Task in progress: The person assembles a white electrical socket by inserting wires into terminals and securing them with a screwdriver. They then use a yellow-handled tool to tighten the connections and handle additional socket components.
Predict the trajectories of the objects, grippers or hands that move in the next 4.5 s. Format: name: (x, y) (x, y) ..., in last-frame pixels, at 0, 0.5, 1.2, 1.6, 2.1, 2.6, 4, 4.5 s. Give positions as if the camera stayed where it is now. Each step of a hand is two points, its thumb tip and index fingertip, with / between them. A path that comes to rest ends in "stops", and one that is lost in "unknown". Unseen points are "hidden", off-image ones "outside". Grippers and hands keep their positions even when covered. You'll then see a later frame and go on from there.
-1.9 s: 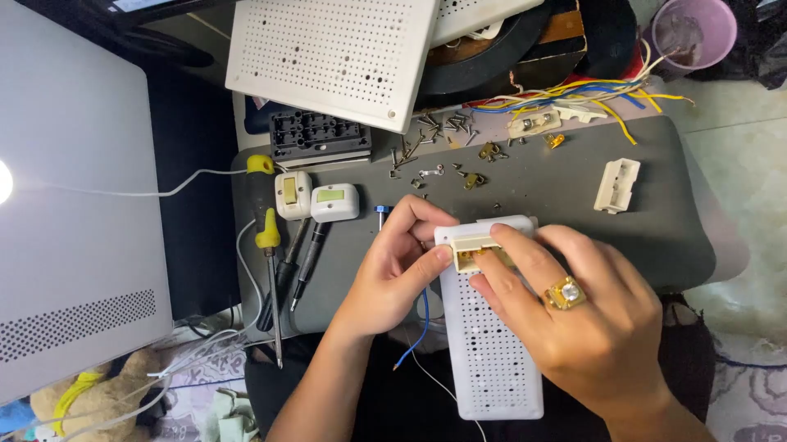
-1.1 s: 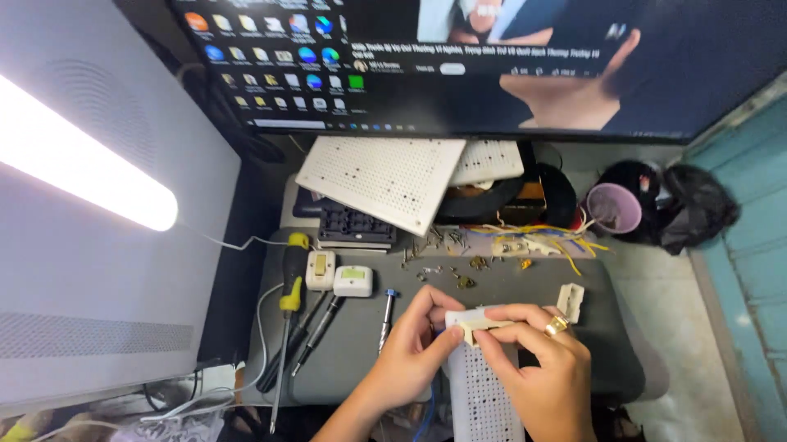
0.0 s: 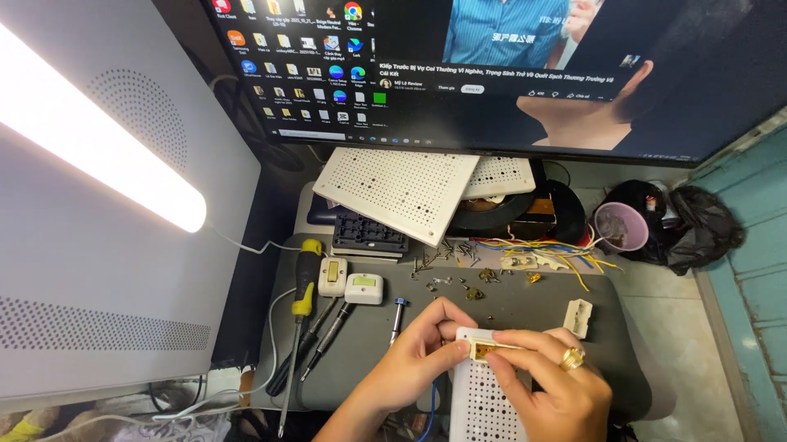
white perforated board with cream socket and blue wire: (484, 405) (489, 405) (489, 407) (483, 407) (489, 409) (525, 408) (556, 398) (543, 399)
small silver screwdriver with blue cap: (396, 325) (396, 325) (396, 325) (396, 325) (396, 325) (396, 327) (437, 301) (438, 302)
left hand: (469, 341)/(472, 334) (456, 331)/(460, 322) (460, 333)/(453, 312) (459, 329)/(454, 317) (452, 326)/(458, 318) (404, 335)/(380, 333) (443, 304)/(445, 296) (445, 306)/(446, 296)
right hand: (492, 349)/(495, 351) (473, 372)/(492, 304) (468, 364)/(474, 321) (468, 360)/(472, 319) (471, 364)/(475, 321) (508, 355)/(506, 314) (533, 347)/(526, 309) (521, 350)/(516, 312)

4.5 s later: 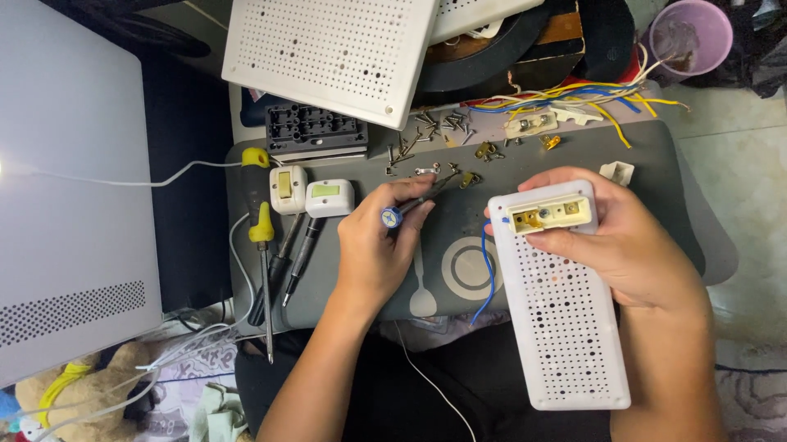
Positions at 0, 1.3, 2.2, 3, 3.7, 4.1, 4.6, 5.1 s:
white perforated board with cream socket and blue wire: (557, 296) (517, 316) (516, 312) (517, 315) (511, 312) (513, 302) stops
small silver screwdriver with blue cap: (418, 200) (373, 263) (403, 287) (402, 283) (412, 275) (424, 261) stops
left hand: (426, 204)/(425, 192) (379, 269)/(372, 258) (414, 288)/(419, 286) (412, 282)/(417, 279) (426, 298)/(411, 281) (420, 276)/(426, 267) (416, 288)/(432, 286) (421, 281)/(415, 278)
right hand: (529, 242)/(524, 195) (480, 273)/(472, 222) (479, 266)/(474, 221) (478, 269)/(474, 221) (475, 259)/(479, 219) (486, 248)/(491, 210) (488, 246)/(495, 207) (486, 247)/(492, 213)

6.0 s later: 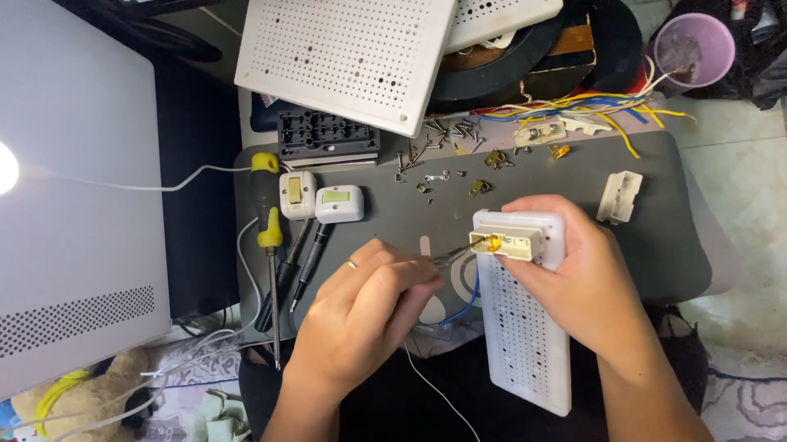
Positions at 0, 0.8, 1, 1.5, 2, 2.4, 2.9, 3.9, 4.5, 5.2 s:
white perforated board with cream socket and blue wire: (524, 311) (524, 310) (524, 310) (524, 312) (525, 311) (528, 310) (529, 310) (516, 296) (517, 290) (505, 287)
small silver screwdriver with blue cap: (435, 264) (434, 259) (433, 259) (433, 260) (437, 263) (435, 259) (438, 256) (461, 288) (491, 310) (457, 290)
left hand: (433, 278)/(423, 276) (429, 269)/(426, 267) (436, 273)/(423, 265) (432, 272)/(426, 271) (422, 268)/(441, 265) (431, 265)/(432, 259) (457, 293)/(438, 262) (472, 340)/(472, 326) (494, 350)/(495, 350) (452, 318)/(451, 314)
right hand: (502, 256)/(508, 214) (504, 257)/(509, 213) (503, 257)/(507, 214) (500, 256)/(506, 217) (498, 252)/(505, 216) (504, 256)/(510, 214) (507, 254)/(514, 212) (505, 259)/(509, 215) (525, 255)/(533, 231) (491, 249)/(524, 229)

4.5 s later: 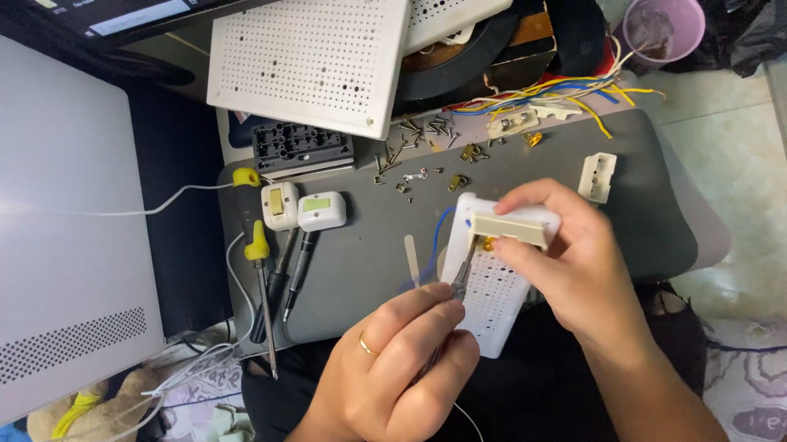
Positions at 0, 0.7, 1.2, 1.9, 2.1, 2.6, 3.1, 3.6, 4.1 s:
white perforated board with cream socket and blue wire: (492, 277) (473, 275) (471, 285) (464, 291) (466, 297) (482, 285) stops
small silver screwdriver with blue cap: (455, 298) (424, 282) (416, 265) (407, 249) (405, 245) hidden hidden hidden hidden
left hand: (460, 337)/(459, 337) (422, 310)/(419, 306) (414, 281)/(407, 282) (409, 265)/(403, 257) (415, 259)/(400, 251) (422, 214)/(443, 209) (463, 196)/(466, 203) (497, 211)/(481, 202) (491, 185)/(477, 188)
right hand: (496, 242)/(502, 218) (457, 239)/(485, 217) (455, 225)/(465, 221) (458, 230)/(458, 219) (452, 232)/(452, 227) (470, 220)/(461, 203) (492, 214)/(507, 232) (493, 205)/(506, 227) (489, 205)/(510, 236)

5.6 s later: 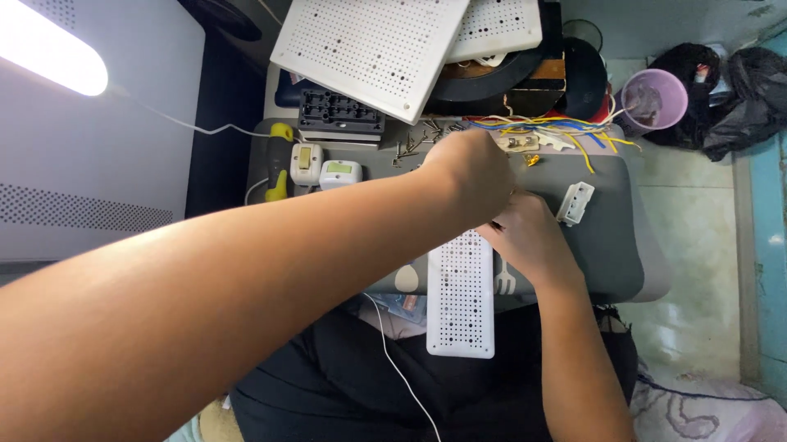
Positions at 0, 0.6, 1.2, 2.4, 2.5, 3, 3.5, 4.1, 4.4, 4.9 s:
white perforated board with cream socket and blue wire: (461, 277) (461, 277) (462, 277) (472, 269) (472, 269) (457, 262) (463, 260) (474, 292) (472, 291) (469, 275)
small silver screwdriver with blue cap: hidden hidden hidden (445, 165) (440, 180) (422, 202) (421, 205) (417, 228) (421, 220) (418, 208)
left hand: (477, 199)/(470, 195) (476, 204)/(470, 199) (455, 208)/(451, 204) (451, 176)/(434, 177) (446, 196)/(439, 194) (433, 216)/(423, 228) (432, 215)/(430, 221) (436, 238)/(430, 238) (434, 229)/(425, 236) (432, 217)/(430, 228)
right hand: (490, 200)/(505, 235) (489, 204)/(506, 237) (471, 205)/(508, 235) (473, 229)/(498, 223) (474, 231)/(500, 229) (463, 232)/(484, 222) (480, 228)/(476, 207) (482, 243)/(486, 228) (483, 239)/(487, 225) (479, 247)/(480, 226)

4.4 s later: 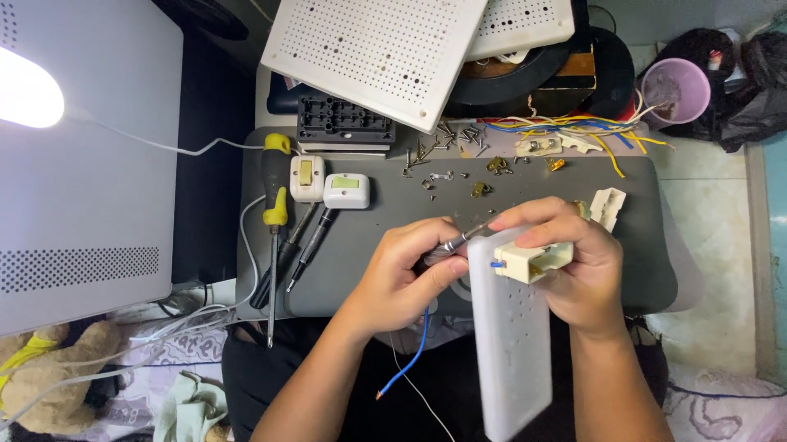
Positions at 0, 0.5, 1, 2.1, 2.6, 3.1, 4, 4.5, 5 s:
white perforated board with cream socket and blue wire: (513, 329) (509, 311) (508, 317) (482, 311) (480, 310) (497, 309) (479, 307) stops
small silver screwdriver with blue cap: (448, 247) (443, 232) (448, 237) (449, 233) (453, 235) (440, 225) (424, 250) hidden hidden
left hand: (465, 259)/(452, 263) (462, 244)/(456, 253) (469, 247)/(457, 255) (469, 243)/(453, 254) (464, 244)/(459, 249) (435, 235)/(439, 196) (452, 255)/(428, 216) (475, 253)/(485, 251) (489, 248)/(506, 206)
right hand: (522, 268)/(524, 249) (525, 283)/(520, 255) (528, 258)/(514, 241) (518, 269)/(519, 239) (511, 255)/(510, 218) (515, 243)/(511, 210) (486, 243)/(473, 217) (485, 241)/(473, 214) (478, 232)/(479, 221)

